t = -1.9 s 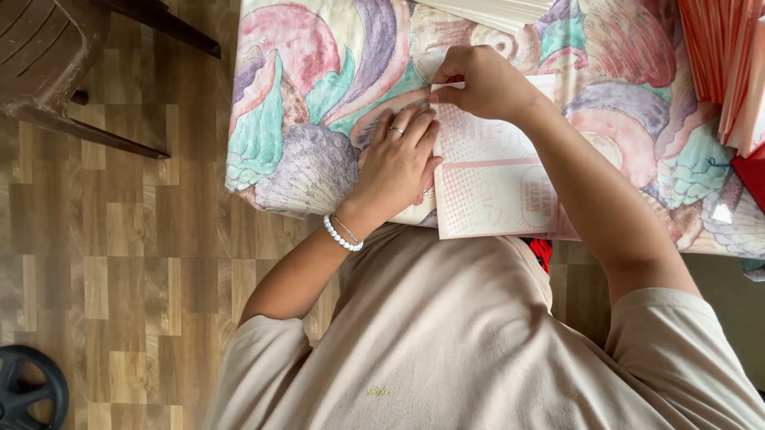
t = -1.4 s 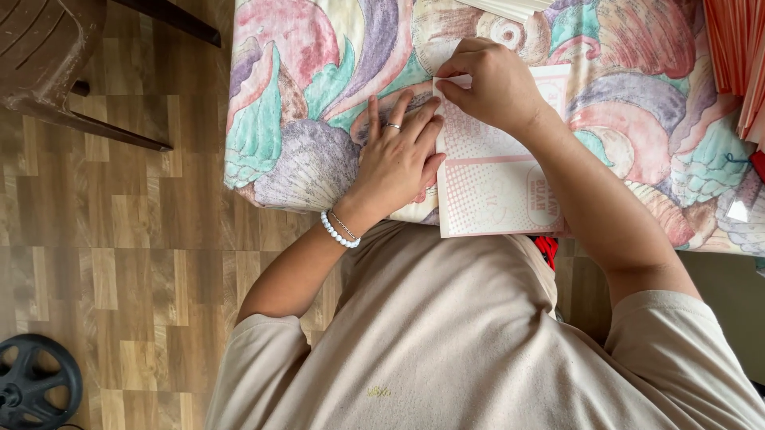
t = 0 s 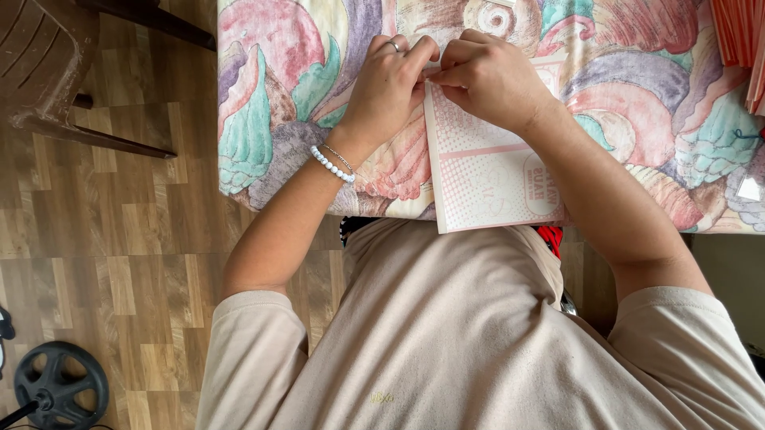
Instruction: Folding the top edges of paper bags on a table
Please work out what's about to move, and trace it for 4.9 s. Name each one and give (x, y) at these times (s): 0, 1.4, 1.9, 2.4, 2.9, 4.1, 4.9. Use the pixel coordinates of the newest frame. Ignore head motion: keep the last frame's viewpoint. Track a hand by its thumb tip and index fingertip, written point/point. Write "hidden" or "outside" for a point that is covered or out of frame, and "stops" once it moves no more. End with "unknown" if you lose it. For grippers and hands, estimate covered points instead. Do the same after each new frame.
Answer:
left hand: (410, 79)/(429, 68) (427, 108)/(430, 98) (434, 105)/(443, 76) (439, 99)/(464, 67) (440, 104)/(471, 69) (461, 102)/(498, 63) (464, 88)/(488, 61)
right hand: (439, 76)/(431, 82) (476, 72)/(486, 88) (510, 68)/(523, 82) (524, 67)/(520, 83) (504, 69)/(515, 82) (518, 69)/(523, 72) (631, 56)/(608, 70)

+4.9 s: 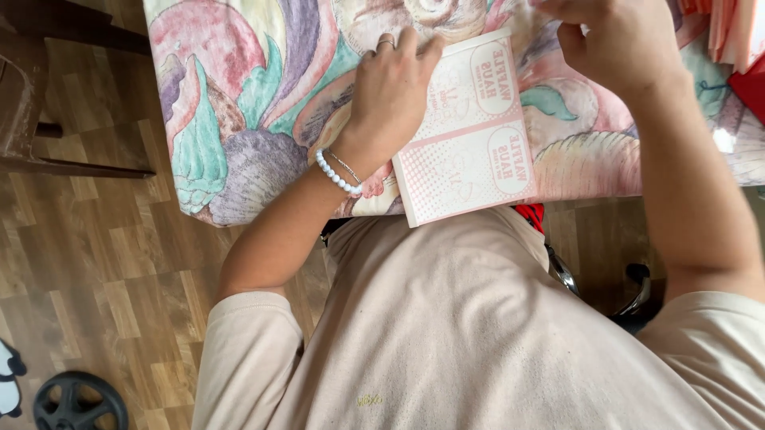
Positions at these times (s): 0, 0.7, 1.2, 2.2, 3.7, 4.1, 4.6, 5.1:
orange and white Waffle Haus paper bag: (459, 129) (492, 98) (494, 105) (455, 194) (440, 188) (430, 181) (442, 219) (460, 216)
left hand: (413, 71)/(434, 40) (400, 116)/(363, 34) (402, 118)/(414, 101) (390, 128)/(402, 148) (392, 158)/(413, 122) (409, 148)/(398, 107) (431, 165)/(438, 112) (488, 143)/(519, 13)
right hand: (584, 15)/(563, 33) (532, 82)/(554, 59) (538, 85)/(582, 73) (602, 138)/(592, 5) (458, 146)/(478, 138) (466, 193)/(466, 144) (494, 237)/(494, 232) (547, 265)/(535, 254)

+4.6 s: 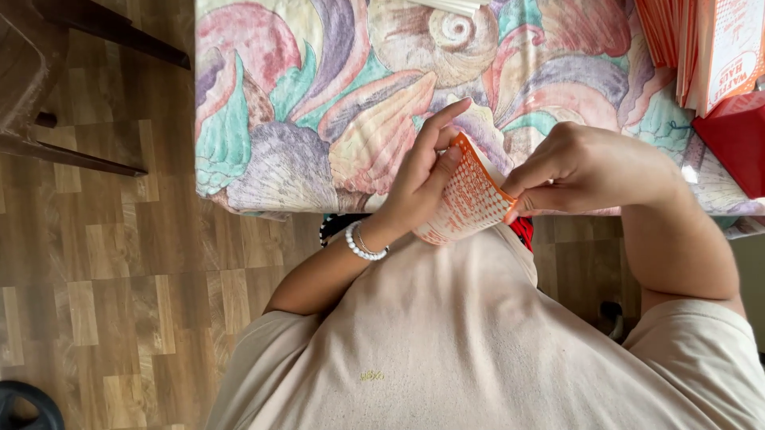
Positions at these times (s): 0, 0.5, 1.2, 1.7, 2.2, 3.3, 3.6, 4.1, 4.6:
orange and white Waffle Haus paper bag: (464, 197) (494, 175) (541, 168) (532, 159) (514, 149) (485, 153) (489, 158) (471, 86) (486, 99)
left hand: (458, 148)/(467, 102) (525, 109)/(555, 8) (568, 104)/outside (550, 106)/(571, 8) (509, 107)/(508, 29) (453, 106)/(462, 83) (451, 113)/(453, 85) (423, 68)/(424, 49) (398, 121)/(397, 109)
right hand: (512, 212)/(511, 210) (573, 211)/(560, 207) (591, 217)/(589, 230) (568, 234)/(578, 223) (546, 210)/(537, 205) (532, 101)/(551, 77) (529, 103)/(546, 75) (437, 104)/(478, 59) (455, 138)/(449, 136)

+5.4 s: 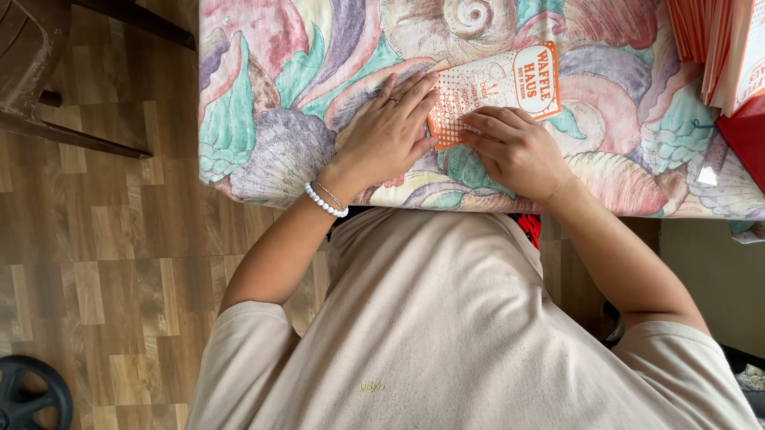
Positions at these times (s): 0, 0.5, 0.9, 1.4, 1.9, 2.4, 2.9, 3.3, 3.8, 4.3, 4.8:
left hand: (440, 141)/(438, 91) (438, 140)/(436, 93) (444, 141)/(438, 91) (440, 135)/(436, 86) (438, 140)/(436, 87) (434, 143)/(433, 88) (440, 139)/(436, 81) (446, 146)/(445, 76) (441, 141)/(445, 79) (445, 144)/(457, 85) (445, 145)/(445, 79)
right hand: (473, 138)/(460, 137) (464, 120)/(459, 108) (452, 97)/(442, 72) (442, 105)/(444, 83) (445, 103)/(443, 77) (496, 70)/(492, 54) (505, 99)/(512, 82) (494, 120)/(490, 87) (524, 59)/(530, 46) (513, 126)/(498, 130) (472, 91)/(468, 57)

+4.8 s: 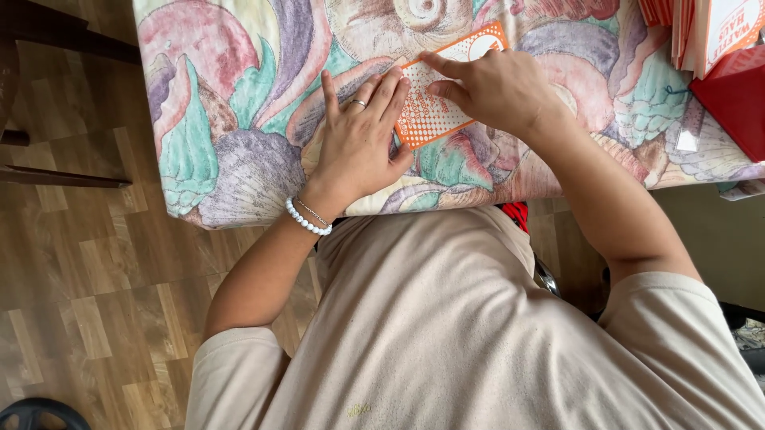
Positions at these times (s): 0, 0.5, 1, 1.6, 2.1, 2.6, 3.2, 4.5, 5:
orange and white Waffle Haus paper bag: (452, 86) (453, 86) (456, 85) (452, 87) (455, 90) outside outside hidden hidden
left hand: (414, 148)/(406, 80) (412, 145)/(419, 86) (421, 139)/(409, 80) (419, 141)/(406, 82) (419, 142)/(406, 83) (409, 126)/(377, 54) (380, 97)/(341, 34) outside outside
right hand: (436, 87)/(427, 52) (492, 80)/(495, 87) (486, 115)/(481, 116) (431, 92)/(430, 52) (462, 59)/(482, 26) outside outside outside outside

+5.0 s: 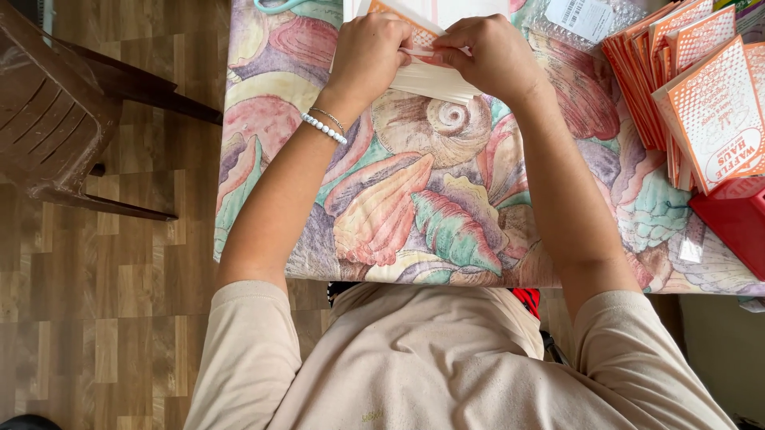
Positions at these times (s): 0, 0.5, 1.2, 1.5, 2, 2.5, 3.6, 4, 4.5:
unfolded printed paper bag sheet: (409, 26) (424, 23) (425, 26) (425, 23) (461, 13) (485, 136) (489, 185) stops
left hand: (409, 59)/(401, 57) (411, 38)/(423, 29) (417, 51)/(406, 46) (422, 52)/outside (448, 81)/(426, 38) (423, 151)/(429, 153) (421, 185)/(423, 171) (405, 184)/(413, 176) (403, 188)/(410, 165)
right hand: (441, 50)/(436, 47) (450, 29)/(460, 42) (432, 58)/(443, 45) (447, 39)/(452, 49) (482, 22)/(498, 45) (465, 228)/(482, 206) (501, 179)/(543, 155) (522, 179)/(552, 164) (522, 186)/(550, 170)

